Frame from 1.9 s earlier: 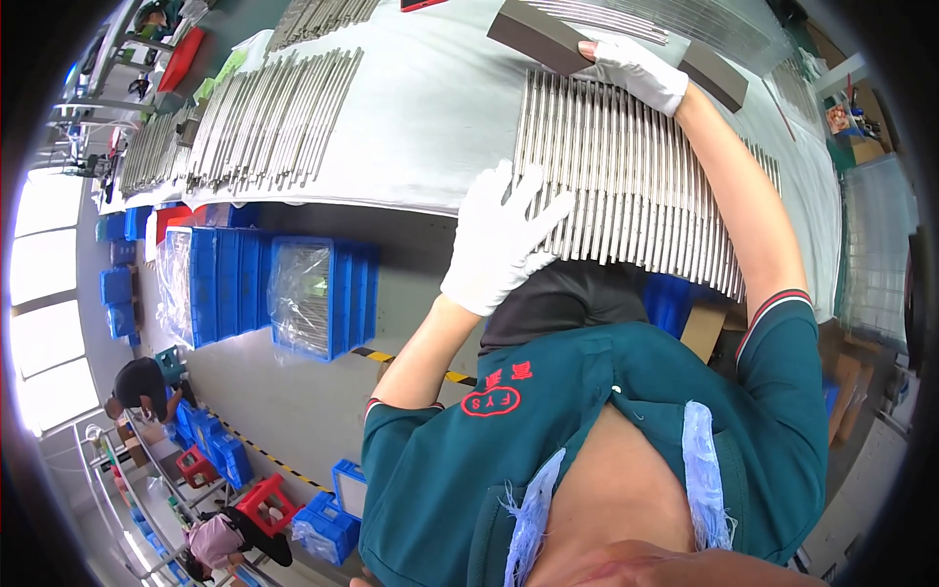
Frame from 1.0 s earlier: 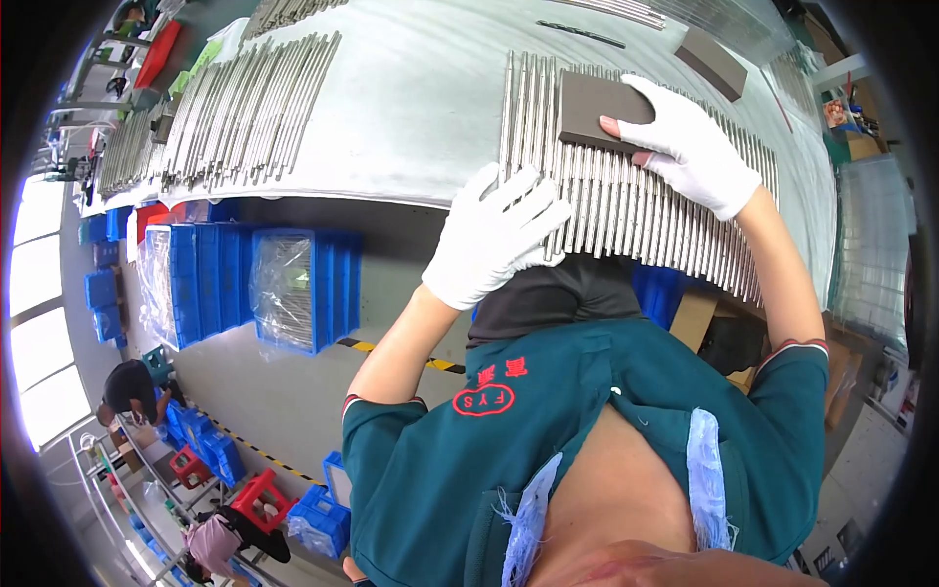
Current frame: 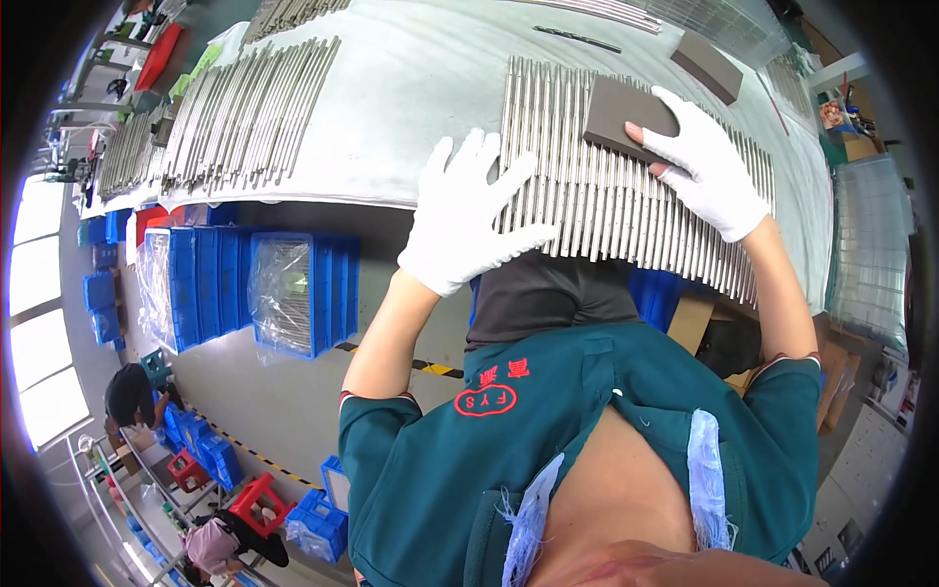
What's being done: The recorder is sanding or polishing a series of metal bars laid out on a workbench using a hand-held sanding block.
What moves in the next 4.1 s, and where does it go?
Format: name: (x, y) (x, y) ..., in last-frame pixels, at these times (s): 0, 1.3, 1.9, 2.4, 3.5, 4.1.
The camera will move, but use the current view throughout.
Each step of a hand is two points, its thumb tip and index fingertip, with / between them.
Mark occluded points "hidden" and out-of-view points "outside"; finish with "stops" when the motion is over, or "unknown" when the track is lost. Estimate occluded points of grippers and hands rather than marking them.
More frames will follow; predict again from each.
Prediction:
dark grey sanding block: (631, 120) (603, 104) (762, 113) (629, 42) (653, 43) (678, 47)
left hand: (537, 226)/(522, 152) (532, 226)/(519, 160) (586, 277)/(582, 169) (600, 269)/(606, 180) unknown
right hand: (659, 163)/(628, 126) (641, 146)/(600, 111) (756, 155)/(777, 112) (659, 73)/(653, 49) (695, 49)/(664, 45) (718, 59)/(685, 50)

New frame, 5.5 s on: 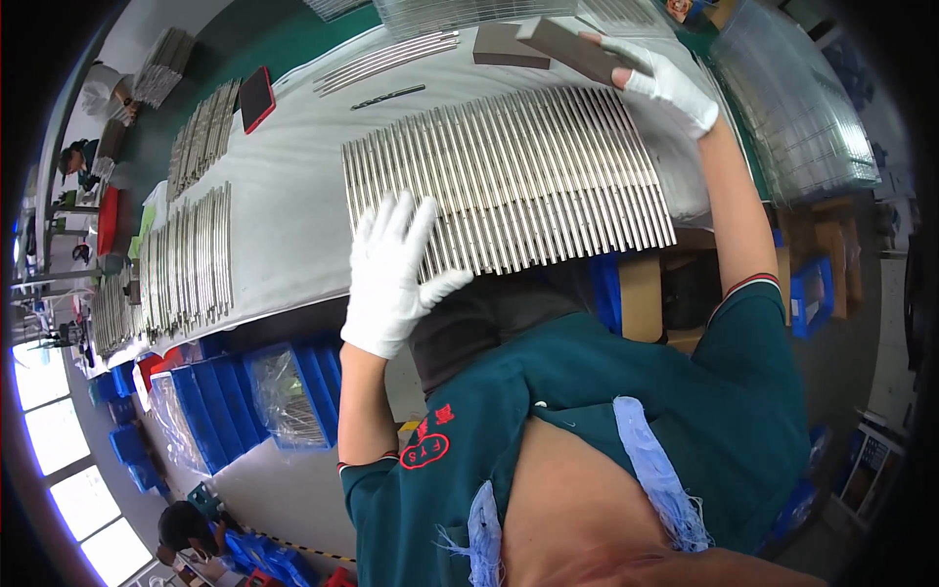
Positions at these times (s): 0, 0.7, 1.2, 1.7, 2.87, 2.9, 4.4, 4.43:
dark grey sanding block: (575, 51) (593, 121) (563, 121) (504, 123) (432, 138) (418, 141) (644, 22) (643, 22)
left hand: (466, 274)/(423, 199) (416, 239)/(360, 199) (430, 233)/(371, 195) (434, 231)/(374, 194) (408, 230)/(354, 198) (409, 229)/(355, 196) (470, 313)/(408, 223) (465, 313)/(404, 225)
right hand: (612, 71)/(581, 45) (623, 149)/(590, 122) (600, 150)/(561, 124) (543, 150)/(503, 128) (456, 159)/(416, 146) (451, 160)/(411, 146) (642, 44)/(655, 23) (642, 44)/(655, 23)

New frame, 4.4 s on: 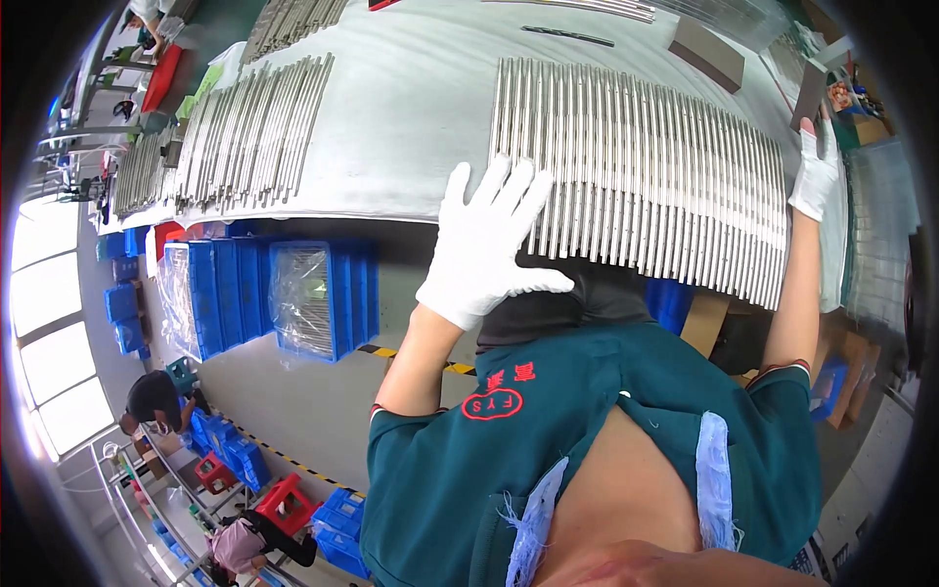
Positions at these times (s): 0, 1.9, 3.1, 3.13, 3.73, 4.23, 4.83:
dark grey sanding block: (808, 97) (799, 91) (798, 92) (798, 93) (795, 86) stops
row of shiny metal rods: (643, 172) (644, 177) (641, 178) (641, 178) (637, 177) (633, 175) (620, 174)
left hand: (569, 290)/(538, 174) (568, 280)/(532, 172) (610, 299)/(621, 198) (605, 298)/(610, 193) (620, 308)/(637, 203) (596, 291)/(598, 187) (626, 313)/(657, 222)

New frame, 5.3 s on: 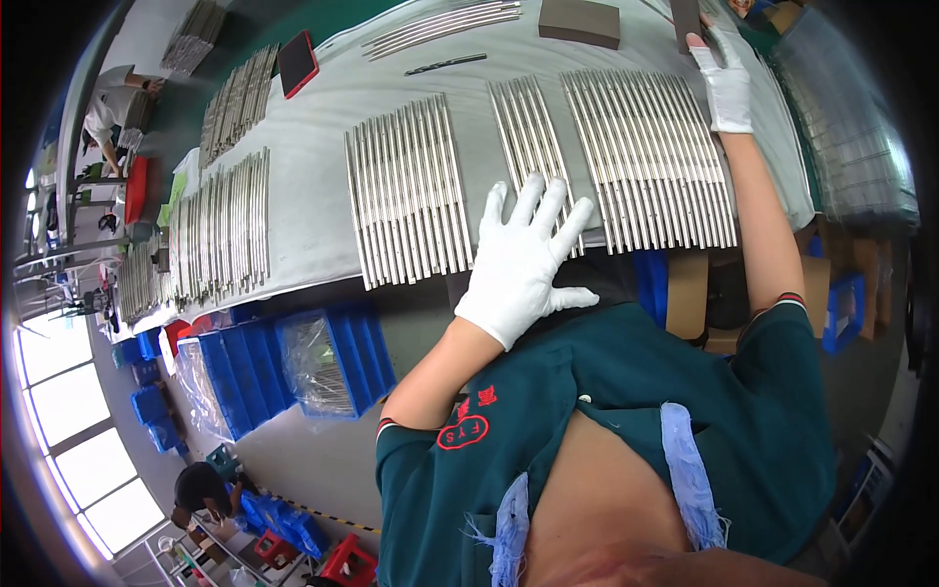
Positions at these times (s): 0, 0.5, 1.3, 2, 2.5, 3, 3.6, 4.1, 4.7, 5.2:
dark grey sanding block: (685, 21) (714, 26) (725, 38) (727, 34) (757, 42) (756, 47) (757, 47) (753, 44) (768, 32) (768, 30)
left hand: (588, 299)/(583, 199) (569, 295)/(557, 197) (592, 296)/(598, 197) (624, 292)/(636, 194) (662, 292)/(691, 198) (607, 302)/(630, 208) (661, 292)/(690, 203) (679, 296)/(713, 207) (651, 299)/(674, 205) (620, 293)/(630, 200)
right hand: (691, 38)/(701, 19) (709, 37)/(729, 23) (721, 46)/(751, 24) (718, 47)/(746, 27) (767, 53)/(759, 35) (783, 54)/(763, 36) stops

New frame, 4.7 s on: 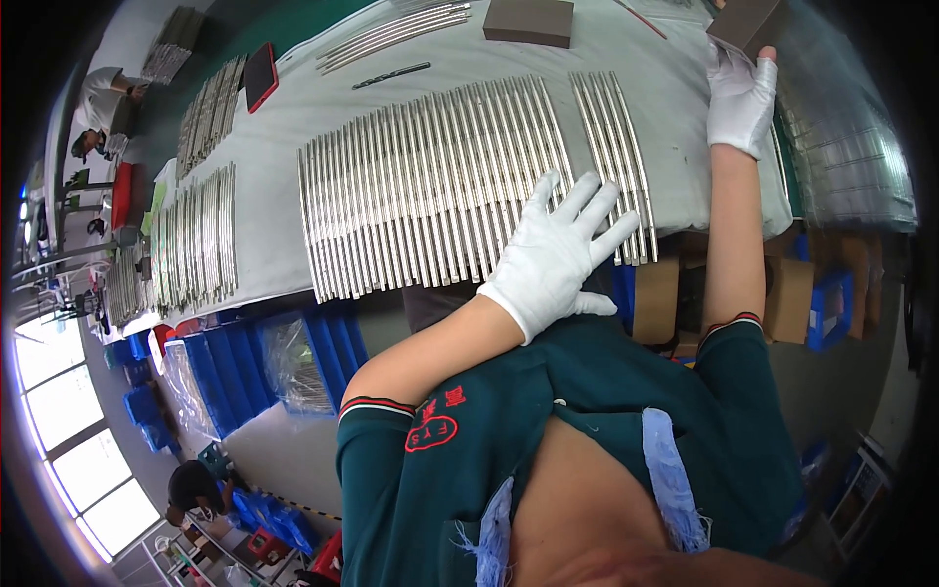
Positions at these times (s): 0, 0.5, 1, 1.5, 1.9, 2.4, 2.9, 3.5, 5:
dark grey sanding block: (747, 23) (747, 21) (746, 20) (647, 26) (588, 111) (571, 109) (589, 106) hidden outside
left hand: (606, 308)/(630, 212) (571, 303)/(580, 207) (638, 274)/(647, 203) (642, 273)/(643, 194) (642, 274)/(639, 195) (645, 268)/(638, 192) (651, 261)/(640, 189) (640, 287)/(639, 195) (638, 299)/(645, 188)
right hand: (768, 53)/(745, 30) (764, 52)/(744, 32) (763, 50)/(742, 30) (672, 61)/(666, 28) (630, 143)/(596, 120) (622, 139)/(584, 114) (626, 139)/(588, 113) outside (701, 5)/outside

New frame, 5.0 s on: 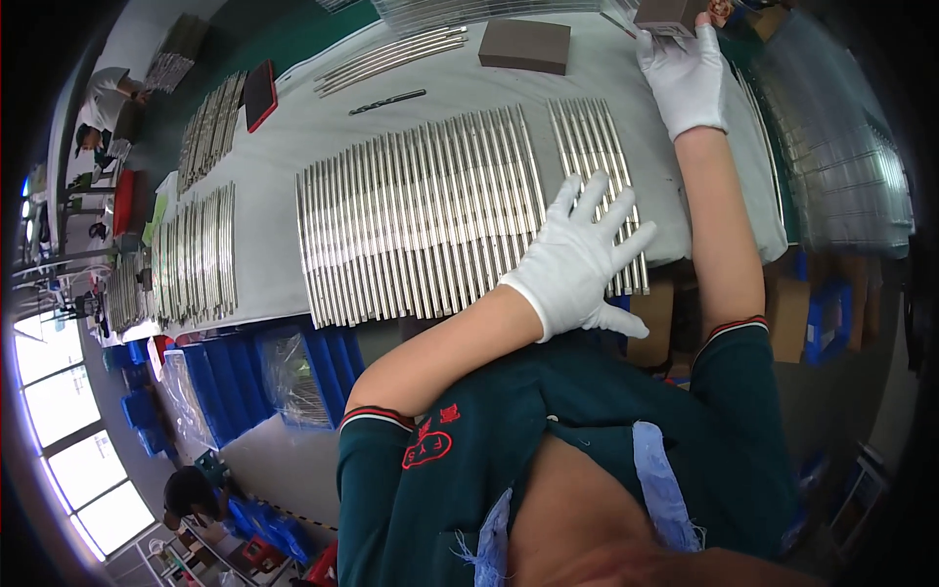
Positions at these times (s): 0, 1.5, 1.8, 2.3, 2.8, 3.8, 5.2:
dark grey sanding block: (669, 15) (662, 4) outside outside outside stops
row of shiny metal rods: (467, 211) (468, 210) (464, 214) (468, 209) (470, 209) (497, 198) (496, 202)
left hand: (630, 328)/(639, 217) (566, 316)/(552, 203) (592, 336)/(583, 200) (523, 279)/(474, 180) (526, 282)/(493, 189) (388, 245)/(327, 202) (448, 275)/(402, 194)
right hand: (701, 23)/(673, 11) (688, 22)/(658, 12) (676, 16)/(666, 8) (670, 18)/(660, 15) (679, 18)/(668, 12) (674, 16)/(665, 14) (670, 15)/(680, 9)

